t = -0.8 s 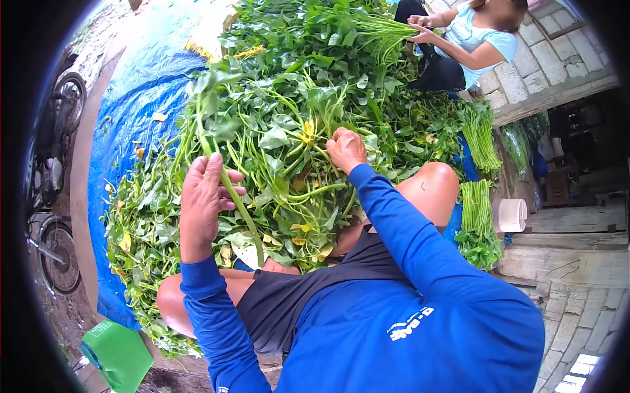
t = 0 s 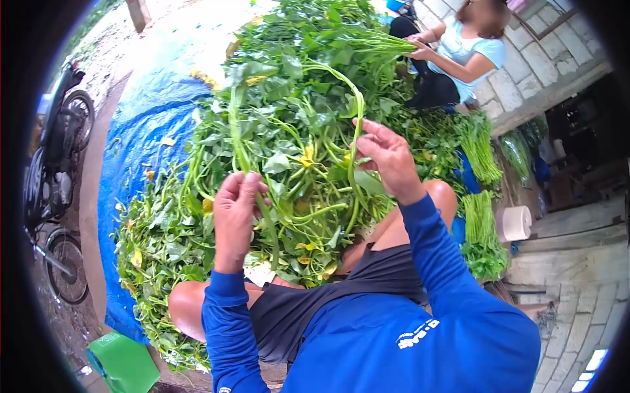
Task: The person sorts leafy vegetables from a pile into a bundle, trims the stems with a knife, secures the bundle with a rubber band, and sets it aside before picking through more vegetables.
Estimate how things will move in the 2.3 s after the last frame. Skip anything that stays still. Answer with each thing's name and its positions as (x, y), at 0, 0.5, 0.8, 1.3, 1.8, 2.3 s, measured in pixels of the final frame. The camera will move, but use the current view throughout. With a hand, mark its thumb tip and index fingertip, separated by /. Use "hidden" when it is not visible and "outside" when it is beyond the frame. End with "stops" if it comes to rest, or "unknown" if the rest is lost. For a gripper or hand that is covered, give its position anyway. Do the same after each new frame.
bunch of leafy green stems: (241, 157) (255, 182) (246, 182) (261, 200) (228, 183) (229, 189)
long curved leafy green stem: (358, 123) (256, 163) hidden hidden hidden hidden
left hand: (252, 174)/(261, 180) (267, 179)/(277, 189) (251, 180)/(261, 194) (267, 188)/(272, 205) (226, 177)/(235, 194) (225, 180)/(235, 199)
right hand: (360, 141)/(355, 123) (270, 183)/(259, 167) (274, 191)/(272, 178) (273, 191)/(274, 183) (274, 161)/(269, 157) (262, 184)/(255, 173)

